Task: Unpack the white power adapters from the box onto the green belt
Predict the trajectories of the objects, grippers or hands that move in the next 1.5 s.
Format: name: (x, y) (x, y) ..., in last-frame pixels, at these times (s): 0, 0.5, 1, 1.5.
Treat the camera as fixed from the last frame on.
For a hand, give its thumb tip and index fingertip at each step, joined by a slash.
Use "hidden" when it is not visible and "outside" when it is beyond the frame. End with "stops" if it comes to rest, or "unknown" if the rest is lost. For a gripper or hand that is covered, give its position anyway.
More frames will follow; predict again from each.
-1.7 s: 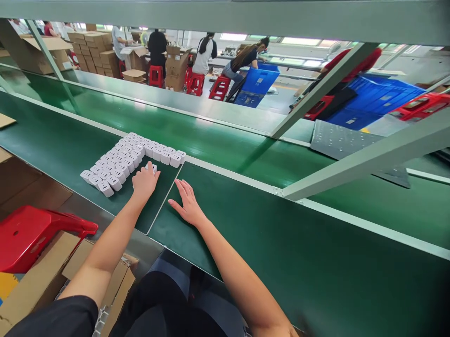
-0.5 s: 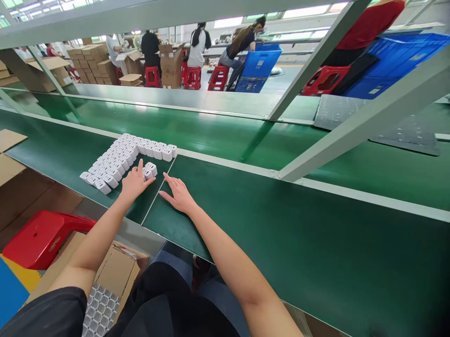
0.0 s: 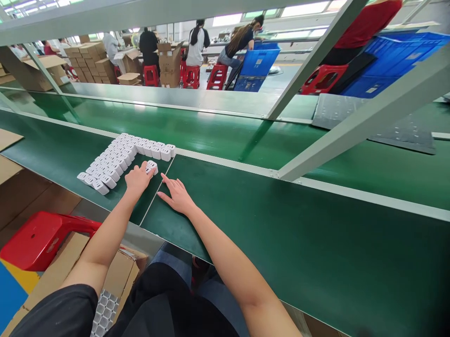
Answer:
bunch of four white adapter shells: (150, 168) (142, 188) (136, 210) (251, 302)
left hand: (154, 168)/(145, 163) (132, 171)/(150, 177) (126, 189)/(152, 198) (209, 307)/(210, 245)
right hand: (159, 192)/(160, 172) (153, 201)/(155, 175) (140, 230)/(130, 199) (250, 273)/(206, 254)

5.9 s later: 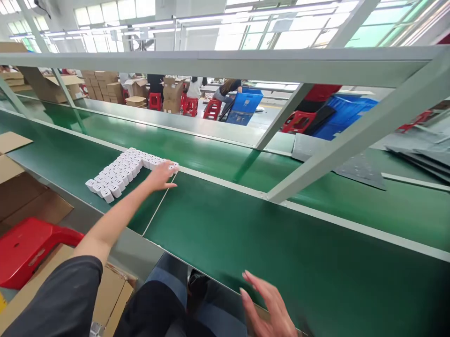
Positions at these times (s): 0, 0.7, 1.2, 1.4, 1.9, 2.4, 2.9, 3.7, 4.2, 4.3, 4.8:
pair of white adapter shells: hidden (156, 166) (172, 167) (198, 186) (218, 185) (220, 194) (221, 191) (227, 194) (217, 184) stops
pair of white adapter shells: hidden hidden (170, 170) (194, 192) (216, 200) (217, 208) (219, 206) (225, 208) (220, 222) (221, 228) (220, 228)
bunch of four white adapter shells: (169, 167) (163, 164) (187, 170) (215, 197) (244, 208) (253, 211) (246, 208) (242, 215) stops
left hand: (177, 185)/(178, 170) (158, 173)/(163, 158) (172, 178)/(174, 163) (196, 201)/(199, 183) (206, 172)/(228, 189) (208, 178)/(228, 197) (210, 176)/(230, 196) (222, 197)/(224, 192) (211, 177)/(219, 184) stops
right hand: (244, 294)/(246, 274) (159, 171)/(165, 157) (180, 176)/(187, 164) (207, 203)/(212, 185) (236, 212)/(243, 197) (267, 201)/(241, 196) (238, 211)/(244, 196) (235, 215)/(239, 199) (229, 224)/(219, 215) (224, 226)/(216, 221) (219, 229)/(215, 224)

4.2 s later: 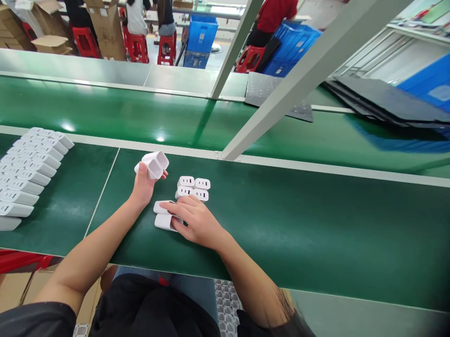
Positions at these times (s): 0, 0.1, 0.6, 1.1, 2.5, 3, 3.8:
pair of white adapter shells: (155, 164) (155, 164) (159, 164) (161, 168) (166, 215) (167, 211) (184, 231)
pair of white adapter shells: (165, 214) (167, 218) (168, 217) (169, 221) (166, 241) (170, 237) (187, 267)
left hand: (139, 160)/(161, 161) (141, 158)/(161, 161) (147, 157)/(164, 163) (148, 159)/(167, 167) (161, 260)/(146, 211) (180, 255)/(160, 205) (180, 270)/(165, 219)
right hand: (175, 212)/(162, 205) (171, 216)/(161, 212) (166, 219)/(163, 213) (166, 222)/(167, 222) (171, 243)/(173, 237) (170, 242)/(165, 216) (191, 260)/(182, 236)

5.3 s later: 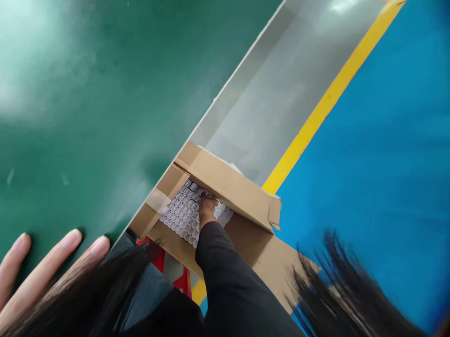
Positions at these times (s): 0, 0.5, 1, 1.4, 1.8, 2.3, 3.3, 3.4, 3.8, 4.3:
right hand: (206, 192)/(210, 195) (196, 198)/(200, 197) (141, 253)/(149, 233) outside outside outside outside outside outside unknown

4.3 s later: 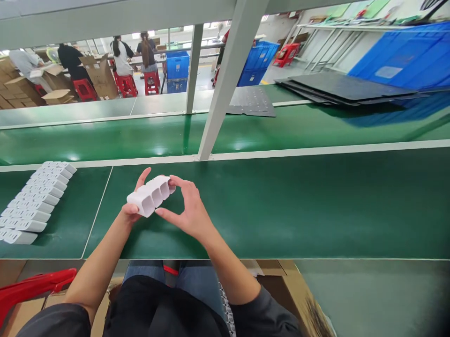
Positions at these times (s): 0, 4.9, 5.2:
left hand: (138, 205)/(150, 168) (149, 237)/(151, 221) (45, 232)/(33, 220)

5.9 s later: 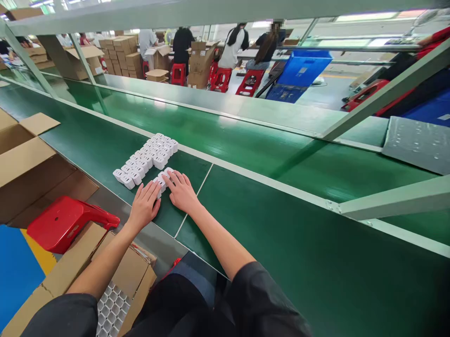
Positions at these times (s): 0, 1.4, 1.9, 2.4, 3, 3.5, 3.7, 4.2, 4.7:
bunch of four white adapter shells: (159, 184) (166, 200) (228, 219) (239, 214) (240, 223) (237, 224) (233, 225) (235, 222) (233, 220)
single white adapter shell: (169, 172) (180, 177) (180, 178) (218, 234) (243, 253) (244, 258) (246, 261) (250, 259) (252, 260)
left hand: (158, 199)/(161, 185) (155, 181)/(170, 188) (187, 185)/(181, 169) (208, 220)/(215, 225) (221, 244)/(240, 199) (228, 248)/(235, 211) (227, 251)/(226, 211) (218, 242)/(219, 204) (218, 242)/(217, 204)
right hand: (173, 193)/(162, 176) (169, 212)/(166, 188) (230, 230)/(226, 210) (226, 249)/(220, 228) (229, 258)/(248, 242) (230, 253)/(245, 251) (232, 257)/(248, 248) (256, 260)/(260, 252) (257, 258)/(244, 253)

